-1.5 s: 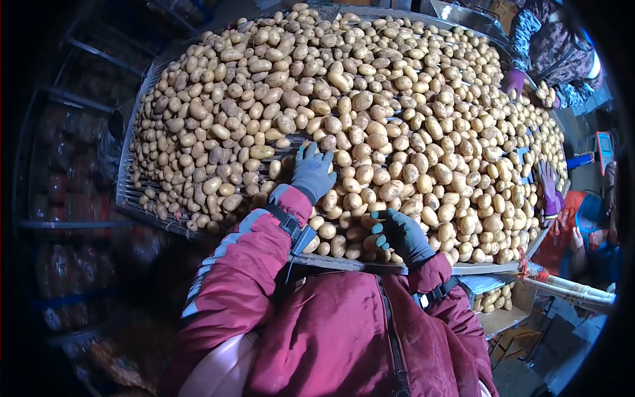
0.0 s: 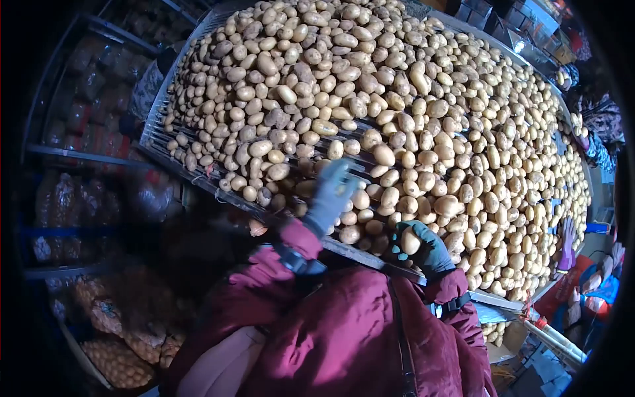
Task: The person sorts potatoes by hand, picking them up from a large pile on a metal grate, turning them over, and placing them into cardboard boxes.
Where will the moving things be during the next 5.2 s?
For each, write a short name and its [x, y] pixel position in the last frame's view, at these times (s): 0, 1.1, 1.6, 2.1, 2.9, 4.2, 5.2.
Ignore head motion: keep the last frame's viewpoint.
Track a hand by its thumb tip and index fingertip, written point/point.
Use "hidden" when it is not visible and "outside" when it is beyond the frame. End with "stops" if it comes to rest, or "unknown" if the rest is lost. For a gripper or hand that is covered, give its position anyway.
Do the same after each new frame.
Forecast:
oval yellow potato: [410, 241] [441, 267] [459, 277] [470, 279] [487, 269] hidden hidden
oblong pale potato: hidden [424, 181] [460, 219] [468, 229] [479, 219] hidden hidden
left hand: [353, 183]/[347, 163] [428, 179]/[430, 172] [470, 206]/[471, 215] [478, 225]/[477, 226] [491, 205]/[491, 211] [465, 232]/[468, 233] [503, 195]/[500, 189]
right hand: [417, 225]/[401, 228] [447, 249]/[436, 243] [466, 262]/[456, 256] [468, 275]/[467, 259] [504, 253]/[486, 246] [514, 324]/[513, 316] [508, 279]/[500, 273]

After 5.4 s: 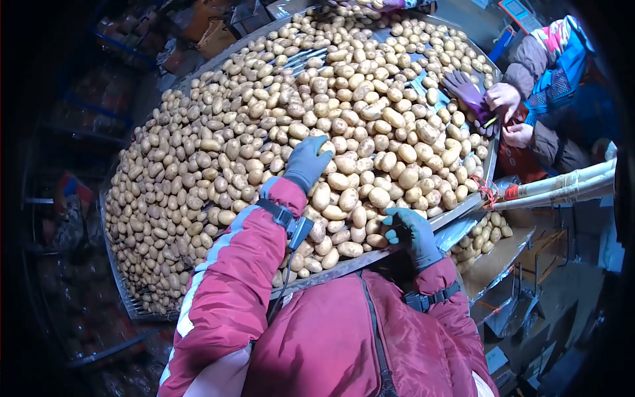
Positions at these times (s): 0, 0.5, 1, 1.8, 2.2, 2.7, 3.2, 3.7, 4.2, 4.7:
oval yellow potato: [325, 149] [337, 164] [316, 189] [262, 220] [273, 209] [315, 220] [296, 239] [311, 229] stops
left hand: [329, 154]/[324, 139] [341, 170]/[337, 157] [324, 191]/[325, 181] [262, 201]/[271, 199] [270, 187]/[281, 189] [254, 204]/[256, 193] [255, 208]/[241, 196] [158, 213]/[147, 212] [213, 203]/[200, 188] [155, 209]/[145, 210]
right hand: [403, 211]/[392, 212] [379, 201]/[380, 182] [362, 201]/[363, 183] [419, 128]/[426, 113] [356, 156]/[358, 139] [309, 204]/[302, 205] [283, 224]/[282, 233] [303, 226]/[299, 217] [301, 221]/[297, 216] [301, 216]/[302, 214]

